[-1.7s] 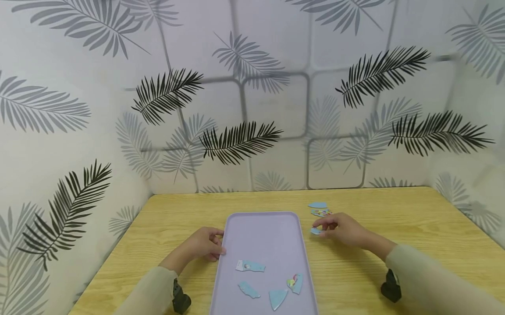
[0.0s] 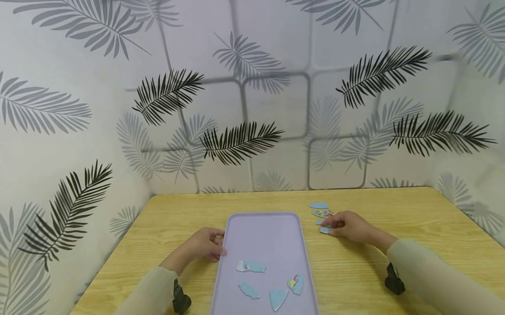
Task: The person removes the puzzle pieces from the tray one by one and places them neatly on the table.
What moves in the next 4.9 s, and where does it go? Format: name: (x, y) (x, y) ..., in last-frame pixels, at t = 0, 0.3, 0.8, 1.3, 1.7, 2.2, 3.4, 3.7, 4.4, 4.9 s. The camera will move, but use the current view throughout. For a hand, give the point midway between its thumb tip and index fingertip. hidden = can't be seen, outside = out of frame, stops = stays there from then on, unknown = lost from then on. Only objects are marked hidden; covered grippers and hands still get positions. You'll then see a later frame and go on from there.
right hand: (321, 224) (320, 224) (320, 224) (321, 223) (321, 218) (310, 220) (271, 242) (263, 248) (254, 257) (255, 257)

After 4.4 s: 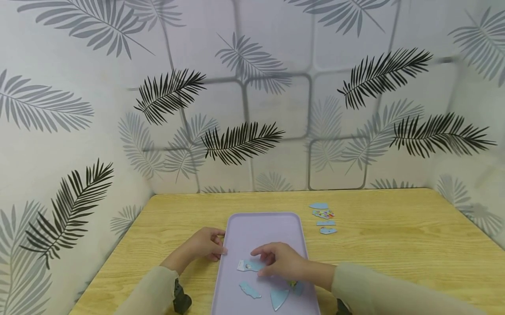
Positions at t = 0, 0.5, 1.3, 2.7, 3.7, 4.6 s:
long blue puzzle piece with white end: (252, 265) (251, 266) (251, 269) (273, 251) (308, 237) (330, 239)
right hand: (255, 256) (256, 256) (257, 260) (278, 244) (307, 232) (326, 232)

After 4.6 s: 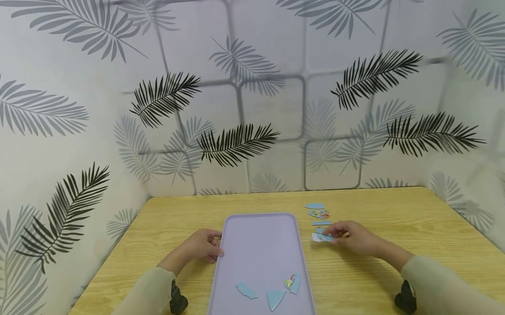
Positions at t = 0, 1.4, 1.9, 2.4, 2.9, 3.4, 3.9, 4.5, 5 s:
right hand: (322, 231) (325, 232) (325, 232) (325, 232) (325, 232) (326, 230) (315, 231) (302, 246) (299, 259)

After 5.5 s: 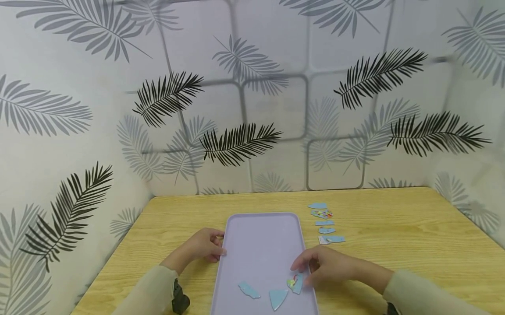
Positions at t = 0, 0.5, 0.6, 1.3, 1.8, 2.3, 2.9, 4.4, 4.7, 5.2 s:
blue puzzle piece with yellow and red picture: (296, 283) (296, 284) (296, 283) (297, 283) (296, 285) (296, 286) (298, 285) (309, 269) (319, 262) (333, 256)
right hand: (298, 268) (294, 271) (294, 271) (295, 275) (292, 273) (293, 275) (294, 275) (306, 254) (314, 249) (329, 244)

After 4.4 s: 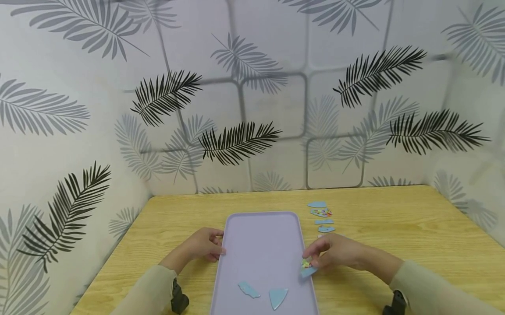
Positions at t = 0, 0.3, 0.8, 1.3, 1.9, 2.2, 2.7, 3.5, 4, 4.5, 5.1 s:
blue puzzle piece with yellow and red picture: (309, 268) (318, 261) (332, 255) (337, 251) (333, 250) stops
right hand: (305, 253) (313, 248) (329, 243) (334, 241) (332, 240) (331, 239) (332, 238) (326, 235) (310, 238) (294, 251) (284, 268)

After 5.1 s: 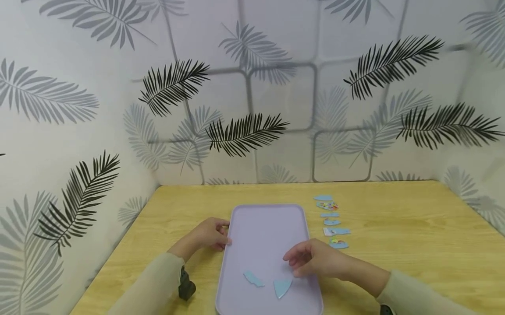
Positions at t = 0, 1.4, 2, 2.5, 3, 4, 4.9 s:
triangular light blue puzzle piece: (282, 288) (281, 286) (284, 287) (284, 285) (286, 281) (305, 261) (338, 257)
right hand: (288, 259) (277, 278) (280, 281) (280, 280) (281, 275) (299, 256) (327, 250)

